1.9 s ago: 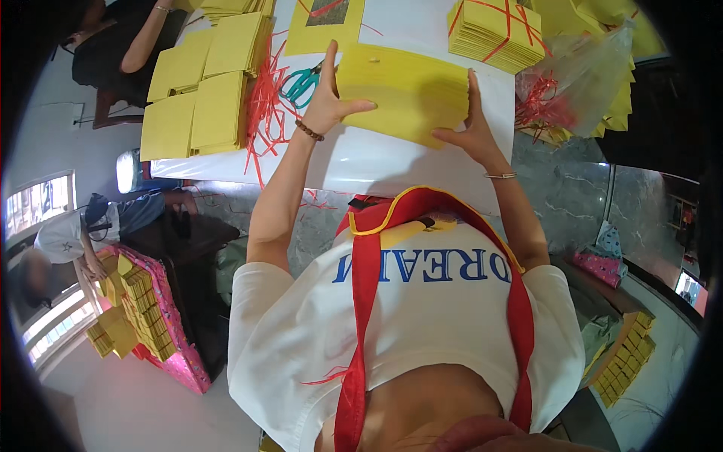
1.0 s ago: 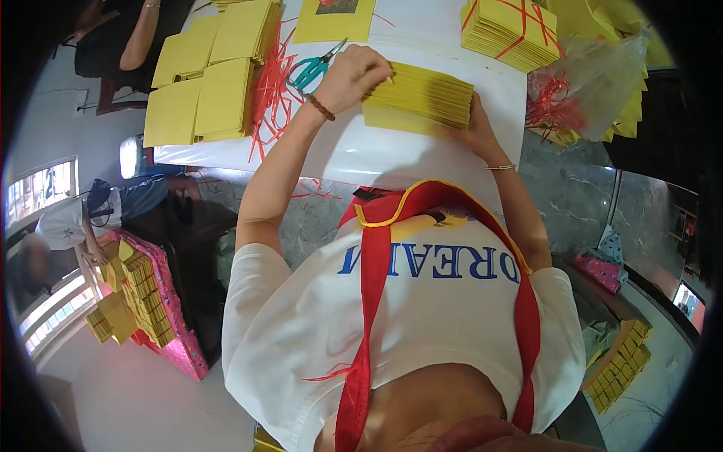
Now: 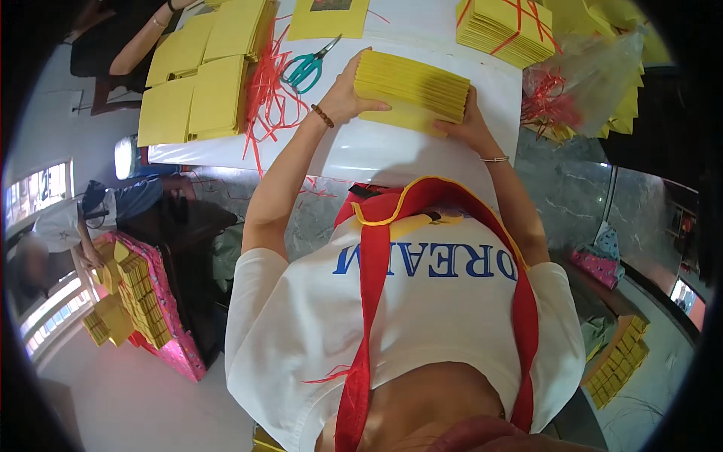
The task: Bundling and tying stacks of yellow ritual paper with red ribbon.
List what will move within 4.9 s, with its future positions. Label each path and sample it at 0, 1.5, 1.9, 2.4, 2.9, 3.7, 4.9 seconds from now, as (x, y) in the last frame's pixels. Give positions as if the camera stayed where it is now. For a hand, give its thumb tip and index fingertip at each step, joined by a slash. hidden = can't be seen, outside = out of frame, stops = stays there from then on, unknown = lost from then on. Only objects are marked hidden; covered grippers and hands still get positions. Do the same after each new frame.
stack of yellow ritual paper: (411, 90) (410, 81) (409, 82) (414, 83) (424, 79) (406, 88) (405, 88)
left hand: (388, 112)/(370, 51) (397, 124)/(368, 55) (403, 111)/(375, 55) (339, 62)/(365, 64) (392, 78)/(373, 60) (381, 76)/(360, 61) (208, 109)/(208, 109)
right hand: (435, 122)/(453, 83) (414, 125)/(451, 60) (417, 111)/(442, 57) (436, 82)/(425, 78) (448, 97)/(439, 96) (457, 103)/(463, 96) (489, 108)/(486, 101)

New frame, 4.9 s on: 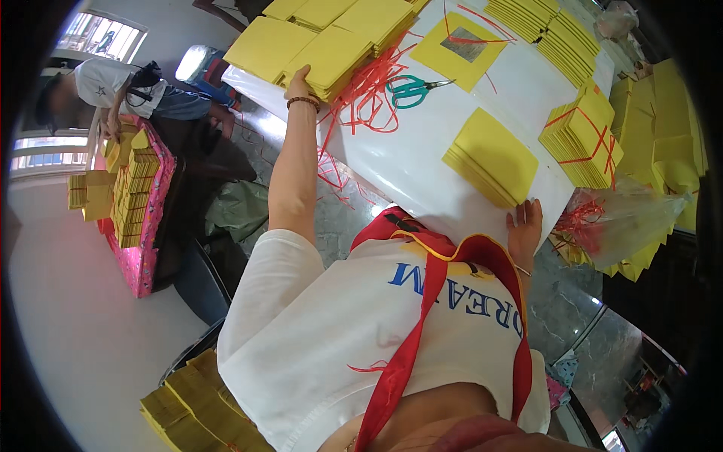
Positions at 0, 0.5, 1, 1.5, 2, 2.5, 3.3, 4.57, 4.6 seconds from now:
stack of yellow ritual paper: (330, 61) (332, 81) (413, 166) (423, 179) (427, 177) (412, 163) (409, 159) (401, 140) (402, 137)
left hand: (308, 67)/(306, 67) (305, 96)/(272, 68) (381, 183)/(375, 114) (397, 195)/(408, 142) (387, 194)/(402, 155) (384, 196)/(373, 130) (383, 194)/(389, 125) (384, 155)/(393, 126) (383, 142)/(394, 120)
right hand: (536, 206)/(536, 199) (527, 201)/(553, 184) (425, 206)/(477, 158) (421, 213)/(481, 182) (425, 206)/(479, 180) (434, 197)/(461, 173) (400, 193)/(449, 149) (431, 184)/(470, 140) (442, 183)/(477, 142)

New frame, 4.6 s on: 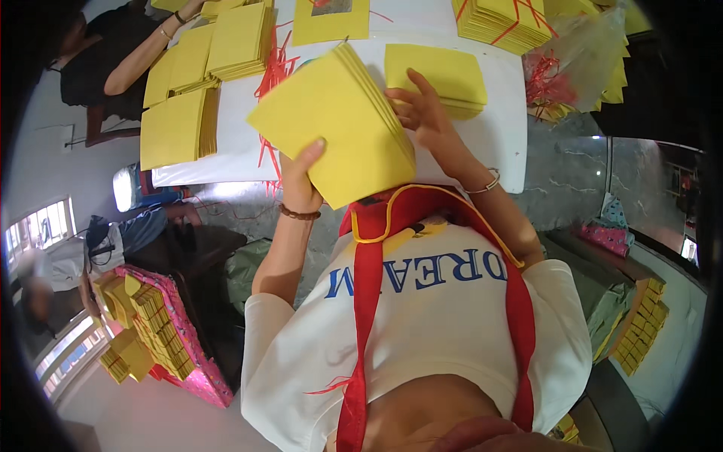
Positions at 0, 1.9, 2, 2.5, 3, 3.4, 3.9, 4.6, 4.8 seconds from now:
stack of yellow ritual paper: (334, 124) (430, 57) (428, 57) (445, 56) (438, 55) stops
length of red ribbon: hidden hidden hidden hidden hidden hidden (569, 57) (575, 82) (577, 101)
left hand: (320, 143)/(316, 114) (367, 55)/(373, 58) (387, 52)/(371, 36) (450, 71)/(445, 51) (464, 57)/(455, 35) (520, 84)/(525, 64) (515, 106)/(521, 88) (597, 105)/(597, 102) (482, 112)/(492, 112)
right hand: (403, 139)/(405, 78) (468, 53)/(452, 49) (461, 55)/(447, 47) (507, 60)/(496, 56) (533, 93)/(544, 90) (540, 91)/(541, 89) (583, 38)/(578, 43) (537, 150)/(516, 123) (636, 111)/(630, 97)

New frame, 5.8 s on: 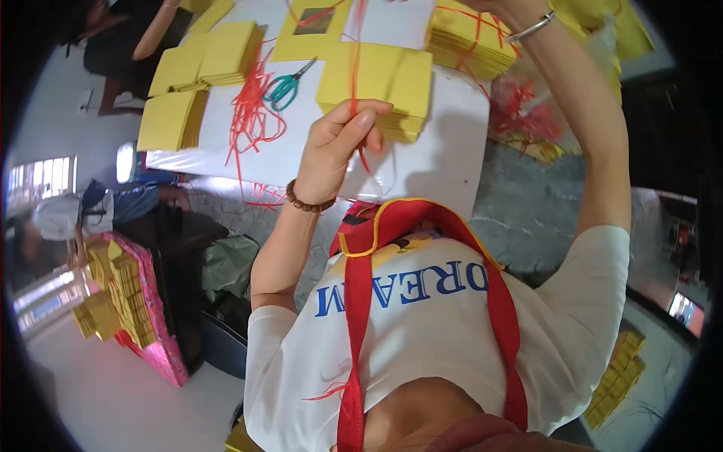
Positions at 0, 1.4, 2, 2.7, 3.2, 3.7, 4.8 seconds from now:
stack of yellow ritual paper: (395, 124) (395, 124) (380, 121) (373, 132) hidden hidden (459, 233)
stack of yellow ritual paper: (375, 81) (375, 81) (371, 86) (367, 114) hidden hidden (433, 170)
length of red ribbon: (356, 62) (373, 80) (376, 89) (371, 116) (405, 186) (377, 220) (372, 211)
left hand: (368, 114)/(383, 105) (360, 131)/(381, 140) (359, 140)/(372, 143) (328, 144)/(332, 142) (351, 152)/(347, 117) (357, 185)/(364, 132) (357, 178)/(382, 150)
right hand: outside (371, 26)/(382, 38) (382, 71)/(374, 74) (397, 98)/(381, 105) unknown

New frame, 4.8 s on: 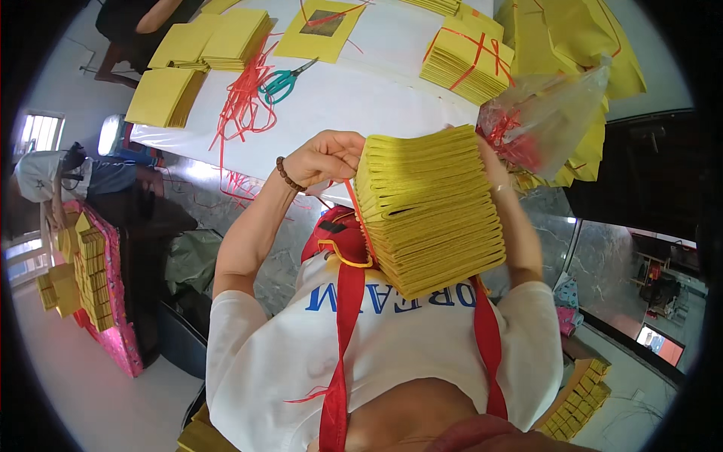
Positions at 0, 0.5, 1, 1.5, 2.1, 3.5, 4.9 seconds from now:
stack of yellow ritual paper: (438, 243) (437, 239) (434, 240) (434, 227) (433, 236) (430, 230) (391, 144)
stack of yellow ritual paper: (424, 175) (418, 177) (413, 179) (421, 162) (432, 168) (438, 180) (385, 109)
length of red ribbon: (357, 209) (368, 198) (383, 180) (374, 169) (373, 128) (369, 212) (363, 116)
left hand: (349, 173)/(378, 150) (367, 159)/(393, 145) (433, 120)/(460, 110) (360, 105)/(368, 84) (350, 117)/(350, 126) (477, 140)/(481, 120) (338, 108)/(338, 112)
right hand: (448, 122)/(432, 132) (380, 126)/(389, 144) (396, 137)/(369, 133) (378, 138)/(357, 130) (399, 150)/(385, 138) (437, 159)/(417, 154) (447, 134)/(429, 130)

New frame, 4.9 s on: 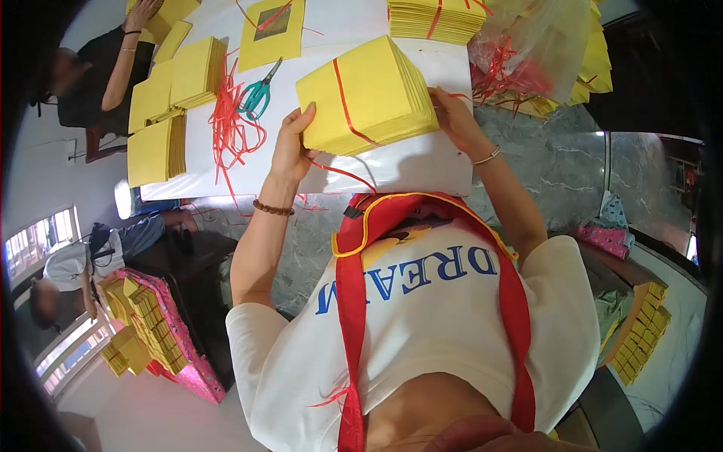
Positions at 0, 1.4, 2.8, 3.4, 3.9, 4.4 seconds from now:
stack of yellow ritual paper: (382, 120) (402, 127) stops
stack of yellow ritual paper: (359, 88) (400, 99) stops
length of red ribbon: (343, 102) (373, 92) (372, 90) (384, 86) stops
left hand: (312, 106)/(316, 107) (467, 64)/(493, 52) (448, 53)/(442, 61) (447, 63)/(441, 62) (453, 67)/(446, 61) (458, 68)/(449, 62)
right hand: (439, 88)/(419, 89) (440, 70)/(442, 79) (443, 81)/(446, 70) (454, 76)/(456, 75) stops

